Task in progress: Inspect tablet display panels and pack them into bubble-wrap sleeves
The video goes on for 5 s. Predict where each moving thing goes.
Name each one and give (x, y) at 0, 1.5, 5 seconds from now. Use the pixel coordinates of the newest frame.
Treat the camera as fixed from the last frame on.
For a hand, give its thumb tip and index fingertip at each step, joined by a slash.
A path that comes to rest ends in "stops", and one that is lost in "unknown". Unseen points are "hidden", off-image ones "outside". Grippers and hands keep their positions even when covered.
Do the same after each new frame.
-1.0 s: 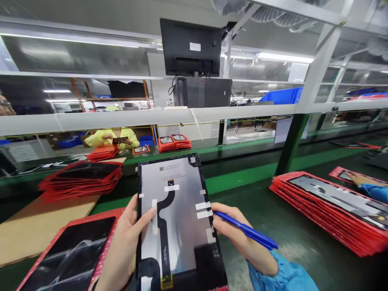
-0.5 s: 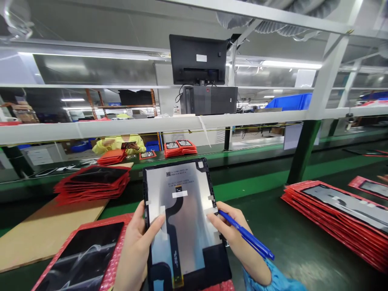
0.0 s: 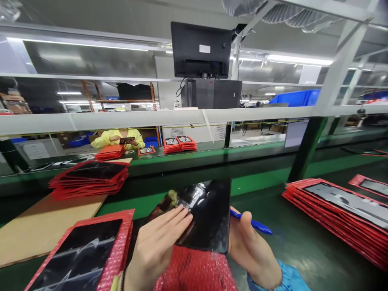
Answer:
blue pen: (253, 223) (268, 240) (247, 283)
tablet display panel: (193, 217) (191, 221) (175, 237)
left hand: (173, 232)/(190, 218) (133, 206)/(137, 205) (131, 212)/(142, 222)
right hand: (239, 213)/(216, 200) (238, 231)/(220, 203) (199, 274)/(191, 259)

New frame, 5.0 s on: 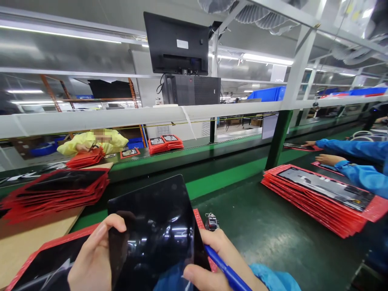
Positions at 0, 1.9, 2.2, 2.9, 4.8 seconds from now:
blue pen: (227, 271) (240, 218) (236, 215) (232, 210) (244, 221)
tablet display panel: (156, 241) (194, 238) (198, 236) (191, 237) (190, 247)
right hand: (181, 273)/(175, 259) (221, 207)/(227, 194) (218, 206)/(222, 191) (208, 201)/(215, 197) (220, 213)/(235, 206)

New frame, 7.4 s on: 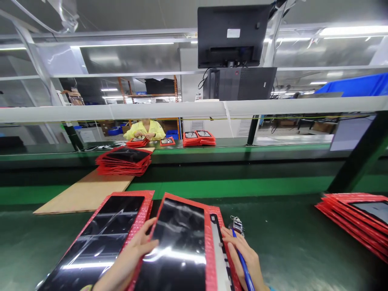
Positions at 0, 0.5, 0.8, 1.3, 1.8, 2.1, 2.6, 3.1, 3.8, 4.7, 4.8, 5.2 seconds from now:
blue pen: (242, 261) (249, 267) (252, 279) (243, 284) (248, 268) (273, 270) (281, 232) (260, 220) (289, 234) (290, 236) (290, 236) (283, 234)
tablet display panel: (176, 247) (93, 246) (115, 213) stops
tablet display panel: (219, 255) (219, 255) (219, 255) (219, 255) (201, 259) (200, 241) (204, 216) (199, 215) (214, 214) (214, 215) (214, 215) (210, 213)
red bubble-wrap sleeve: (181, 244) (102, 246) (122, 210) stops
left hand: (158, 238)/(156, 218) (93, 225)/(94, 217) (95, 222)/(94, 211) (174, 263)/(176, 247) (193, 252)/(194, 236) (191, 229)/(190, 209) (188, 196)/(182, 178) (181, 192)/(173, 175) (200, 240)/(174, 178) (197, 219)/(175, 178) (193, 216)/(173, 178) (185, 205)/(165, 176)
right hand: (229, 243)/(222, 242) (230, 244)/(223, 251) (215, 271)/(227, 285) (213, 284)/outside (220, 260)/(226, 274) (245, 245)/(237, 242) (243, 210)/(238, 202) (227, 211)/(230, 191) (243, 211)/(248, 193) (243, 212)/(246, 194) (243, 213)/(246, 194) (240, 213)/(244, 194)

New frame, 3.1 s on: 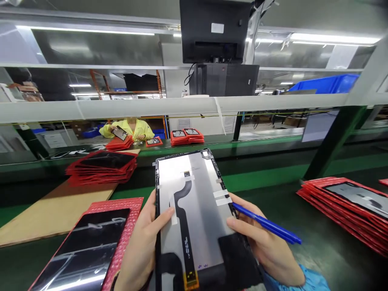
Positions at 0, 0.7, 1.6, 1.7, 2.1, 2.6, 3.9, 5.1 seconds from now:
blue pen: (266, 223) (298, 236) (298, 238) (298, 238) (292, 237) (272, 238) (270, 242) (245, 271)
tablet display panel: (197, 222) (213, 218) (213, 219) (212, 219) (208, 218) (191, 223) (198, 214) (175, 201)
left hand: (176, 202)/(165, 182) (205, 259)/(166, 186) (200, 234)/(168, 186) (194, 232)/(165, 187) (184, 219)/(156, 184) (171, 200)/(163, 184) (215, 266)/(226, 269) (124, 196)/(128, 195)
right hand: (230, 218)/(230, 194) (247, 216)/(248, 194) (247, 216)/(246, 195) (247, 217)/(246, 195) (244, 219)/(244, 196) (242, 220)/(225, 209) (242, 236)/(229, 206) (211, 280)/(200, 216)

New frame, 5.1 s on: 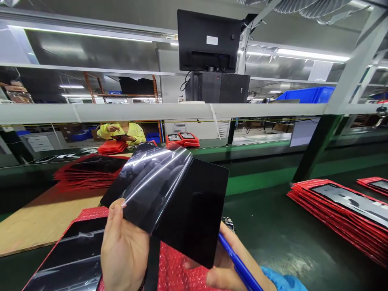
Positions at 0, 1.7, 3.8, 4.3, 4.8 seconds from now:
blue pen: (239, 265) (255, 268) (293, 236) (286, 227) (270, 218)
tablet display panel: (173, 202) (173, 227) (215, 234) (227, 235) (213, 238)
left hand: (121, 199)/(125, 198) (125, 208)/(134, 216) unknown
right hand: (208, 276)/(198, 217) (215, 252)/(210, 227) (261, 213)/(276, 208) (260, 209)/(267, 197) (239, 199)/(245, 191)

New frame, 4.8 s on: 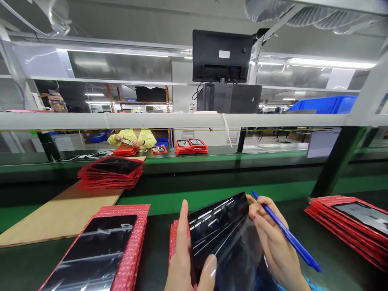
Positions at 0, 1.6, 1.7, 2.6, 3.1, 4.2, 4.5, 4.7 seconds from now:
blue pen: (286, 232) (267, 215) (263, 215) (256, 238) (263, 269) (250, 282) (255, 287) (265, 287)
tablet display panel: (226, 247) (220, 257) (223, 256) (202, 278) (203, 276) (134, 272) (77, 285) (79, 284)
red bubble-wrap sleeve: (175, 242) (175, 242) (175, 242) (175, 242) (175, 242) (145, 271) (92, 280) (92, 281)
left hand: (210, 243)/(175, 204) (187, 210)/(186, 192) (186, 211)/(186, 192) (182, 232)/(177, 221) (176, 246)/(170, 234) (119, 253)/(120, 233) (70, 249)/(75, 245) (73, 254)/(70, 240)
right hand: (253, 209)/(259, 202) (242, 204)/(247, 199) (240, 206)/(246, 198) (241, 227)/(240, 228) (242, 244)/(237, 236) (231, 269)/(226, 271) (237, 266)/(225, 272) (252, 260)/(232, 249)

